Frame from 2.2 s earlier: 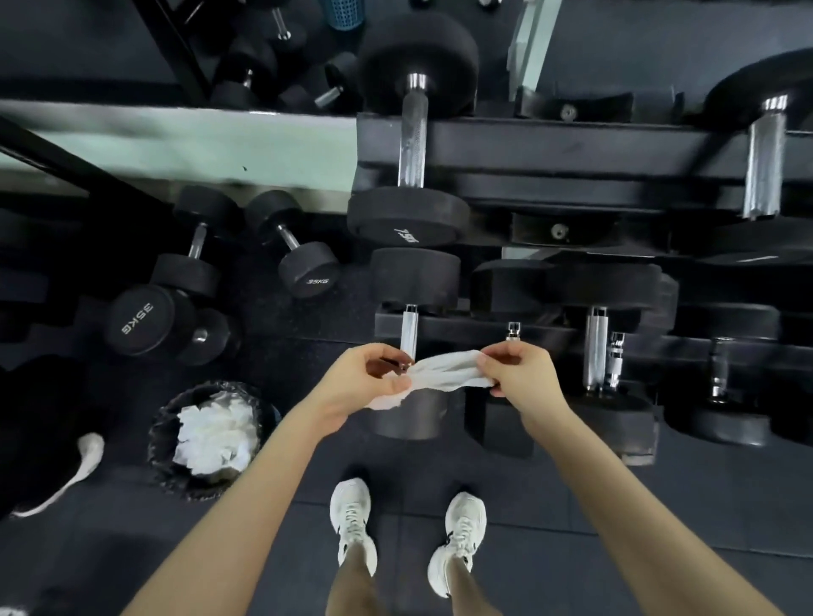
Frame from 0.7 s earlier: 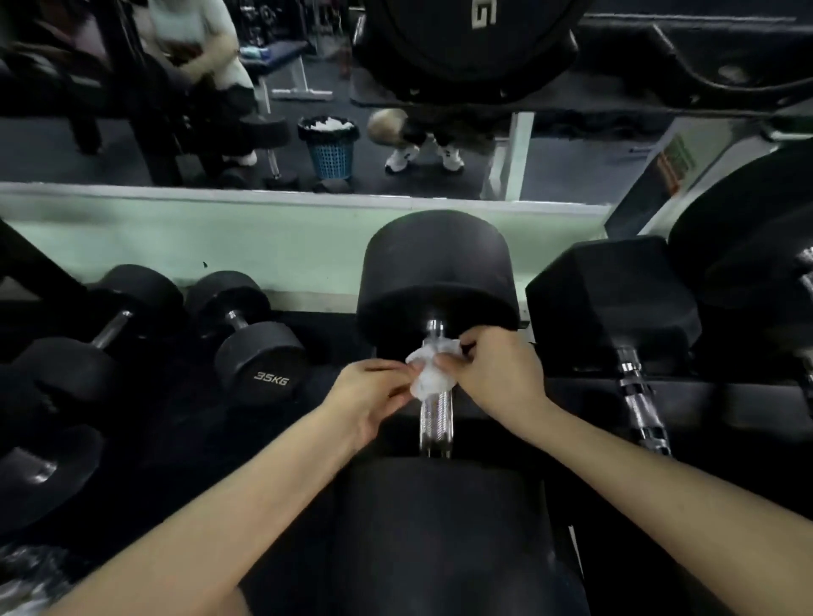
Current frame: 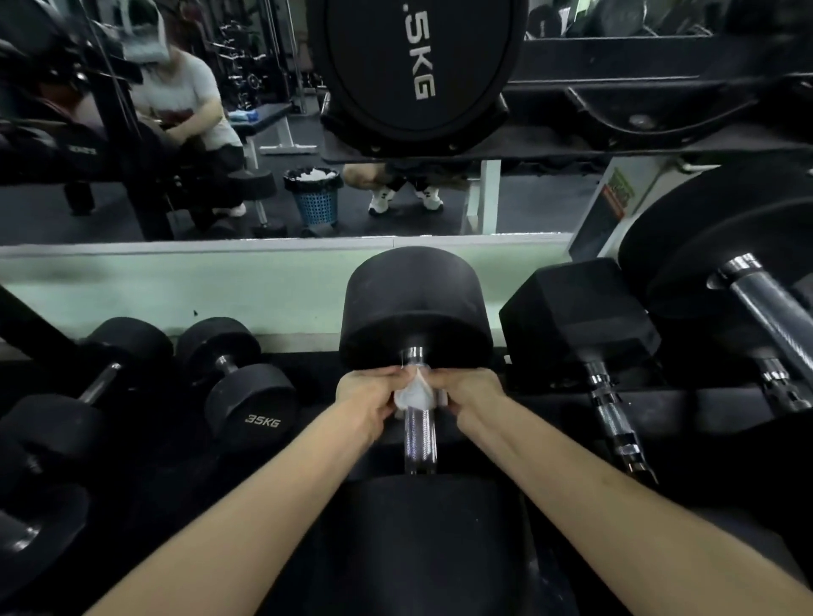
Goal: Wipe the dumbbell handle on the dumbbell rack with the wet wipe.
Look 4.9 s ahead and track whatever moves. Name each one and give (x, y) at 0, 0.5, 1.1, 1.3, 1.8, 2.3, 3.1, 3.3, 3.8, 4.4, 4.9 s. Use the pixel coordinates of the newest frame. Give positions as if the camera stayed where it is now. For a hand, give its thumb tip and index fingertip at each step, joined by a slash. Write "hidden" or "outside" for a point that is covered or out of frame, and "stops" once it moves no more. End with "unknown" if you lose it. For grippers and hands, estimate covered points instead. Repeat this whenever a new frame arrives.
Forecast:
white wet wipe: (417, 391) (417, 402) (414, 408) (418, 406) (415, 390) (420, 393) (422, 386) (421, 391) (417, 390) (415, 374) (417, 369)
left hand: (419, 371)/(411, 370) (421, 380)/(410, 382) (406, 392)/(393, 406) (422, 429)/(411, 430) (410, 372)/(398, 369) (412, 383)/(409, 389) (419, 370)/(411, 370) (418, 383)/(396, 385) (415, 388)/(415, 397) (410, 366)/(413, 367) (412, 367)/(415, 372)
right hand: (412, 372)/(419, 382) (416, 382)/(428, 387) (425, 381)/(427, 392) (417, 413)/(451, 423) (423, 372)/(433, 371) (416, 381)/(428, 387) (418, 368)/(423, 378) (420, 386)/(430, 384) (418, 391)/(422, 391) (417, 360)/(420, 377) (417, 362)/(422, 363)

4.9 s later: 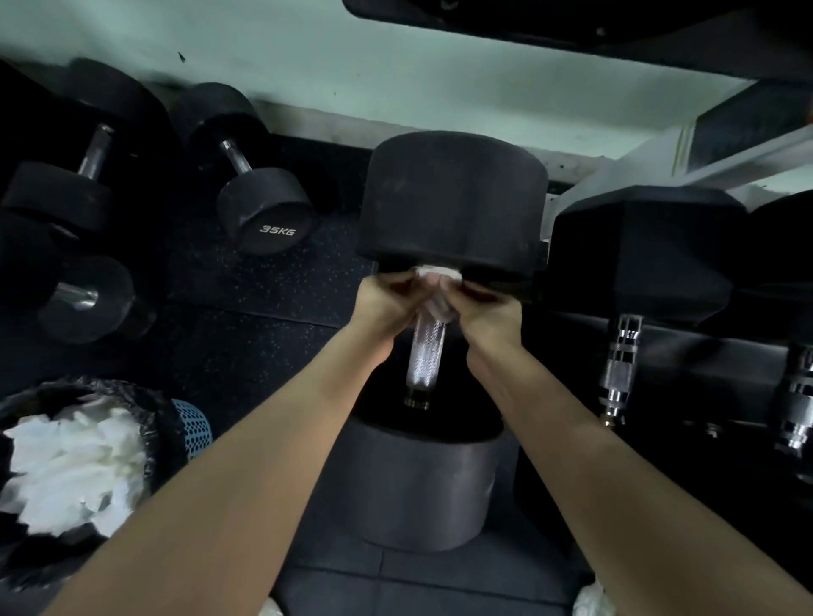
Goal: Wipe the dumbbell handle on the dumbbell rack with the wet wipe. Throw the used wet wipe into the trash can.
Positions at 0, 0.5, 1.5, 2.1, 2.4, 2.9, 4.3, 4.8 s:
white wet wipe: (438, 287) (425, 349) (424, 371) (423, 369) (425, 365) (421, 364) outside hidden
left hand: (434, 281)/(436, 289) (421, 381)/(403, 384) (439, 372)/(418, 364) (434, 345)/(417, 359) (435, 322)/(418, 301) (416, 357)/(410, 372) outside unknown
right hand: (440, 281)/(446, 283) (417, 387)/(436, 388) (406, 385)/(422, 380) (416, 371)/(425, 353) (427, 334)/(443, 308) (436, 373)/(432, 375) (26, 577)/outside unknown

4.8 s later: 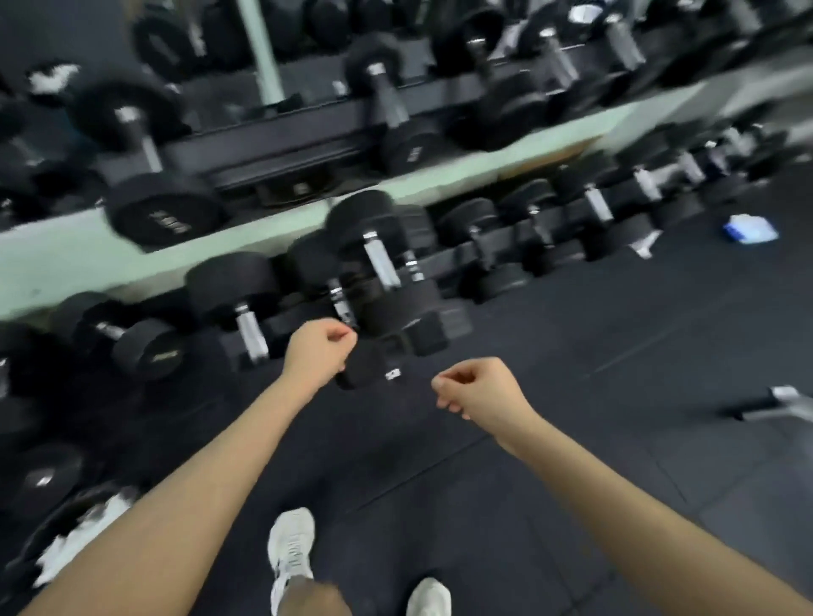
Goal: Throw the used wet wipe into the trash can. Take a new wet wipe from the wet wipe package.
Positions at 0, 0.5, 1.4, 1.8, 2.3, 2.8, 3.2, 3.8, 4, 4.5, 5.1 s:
left hand: (351, 340)/(358, 347) (706, 197)/(701, 208) outside outside outside (789, 208)/(785, 210) (750, 237)/(741, 228) (747, 240)/(740, 227) (748, 239)/(740, 226) (756, 231)/(745, 223) (776, 206)/(778, 205)
right hand: (437, 381)/(434, 396) (804, 256)/(794, 263) outside outside outside (808, 212)/(803, 215) (750, 229)/(747, 233) (751, 242)/(756, 238) (756, 226)/(752, 230) (793, 197)/(795, 198) (781, 201)/(777, 200)

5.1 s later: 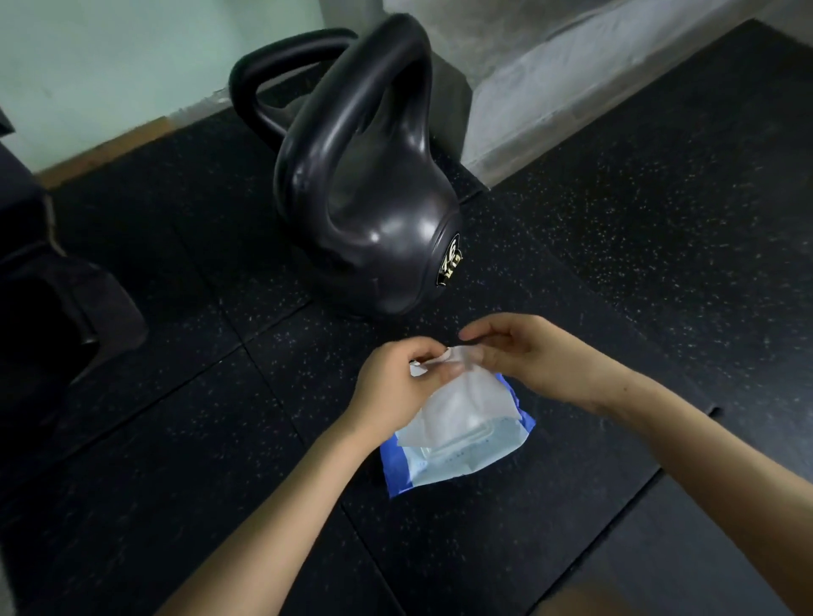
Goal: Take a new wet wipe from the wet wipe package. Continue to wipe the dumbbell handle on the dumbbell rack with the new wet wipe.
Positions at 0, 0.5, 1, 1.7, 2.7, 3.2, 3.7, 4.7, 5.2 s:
white wet wipe: (457, 396) (493, 455) hidden hidden hidden hidden hidden hidden hidden
left hand: (461, 364)/(460, 366) (450, 429)/(437, 425) unknown
right hand: (462, 354)/(455, 343) (538, 426)/(598, 431) unknown

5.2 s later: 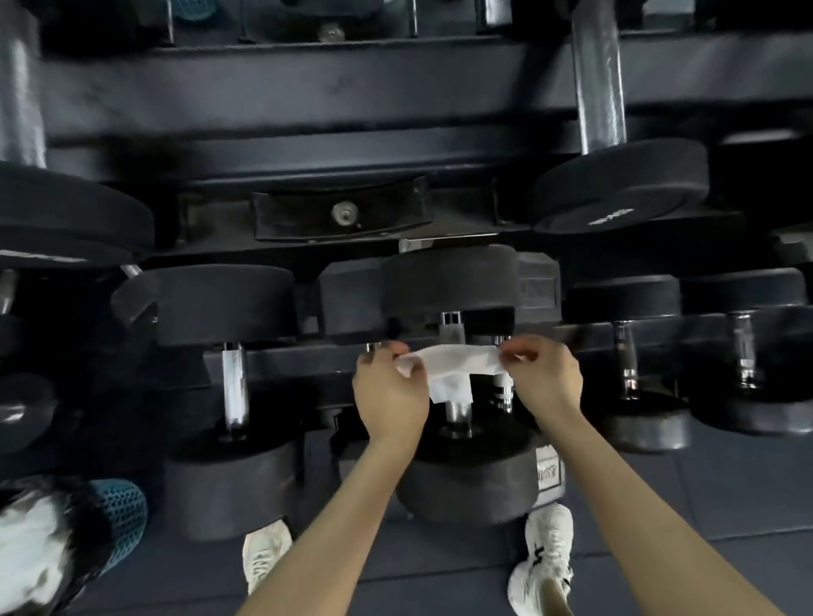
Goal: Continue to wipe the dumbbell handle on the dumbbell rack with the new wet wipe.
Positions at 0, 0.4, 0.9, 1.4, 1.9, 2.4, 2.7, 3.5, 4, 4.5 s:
white wet wipe: (452, 367) (447, 371) (450, 350) (449, 329) (449, 333) (456, 410) (455, 408) (456, 408) (450, 342) (451, 349)
left hand: (408, 358)/(408, 348) (429, 358)/(431, 374) (449, 345)/(450, 344) (448, 326)/(447, 328) (451, 330)/(439, 327) (456, 404)/(453, 399) (458, 412)/(454, 400) (462, 414)/(456, 407) (452, 339)/(443, 337) (451, 350)/(448, 349)
right hand: (508, 352)/(498, 344) (457, 354)/(463, 360) (460, 340)/(463, 338) (456, 325)/(460, 319) (457, 325)/(458, 326) (455, 406)/(467, 402) (454, 416)/(464, 412) (455, 418)/(468, 419) (452, 334)/(460, 330) (456, 344)/(461, 344)

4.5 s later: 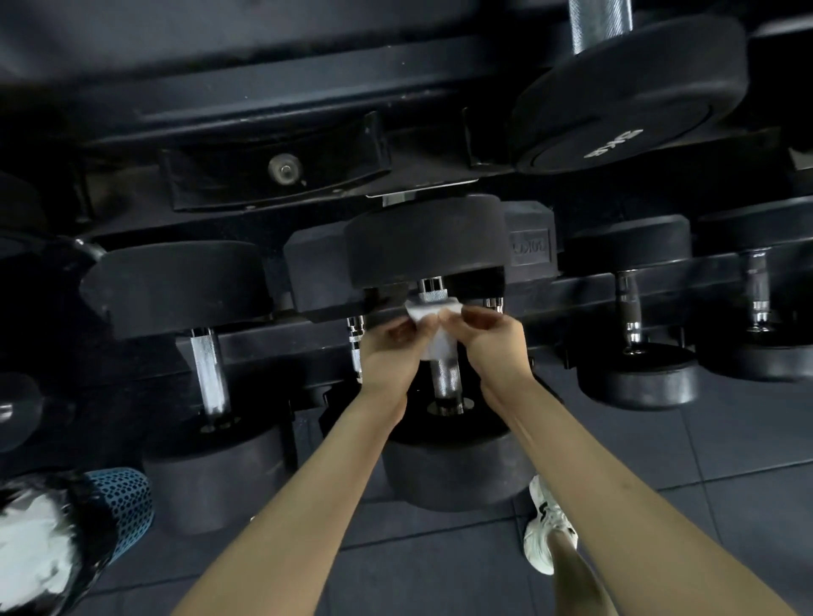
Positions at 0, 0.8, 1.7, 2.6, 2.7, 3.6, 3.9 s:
white wet wipe: (434, 320) (434, 306) (446, 386) (439, 398) (421, 399) (353, 335) (357, 342)
left hand: (435, 321)/(431, 321) (434, 298)/(429, 302) (447, 400)/(443, 391) (427, 399)/(423, 385) (407, 399)/(404, 381) (345, 329)/(353, 336) (353, 337)/(357, 343)
right hand: (440, 314)/(447, 313) (435, 297)/(442, 294) (461, 391)/(456, 388) (454, 399)/(455, 377) (436, 402)/(430, 377) (375, 336)/(363, 331) (363, 337)/(373, 325)

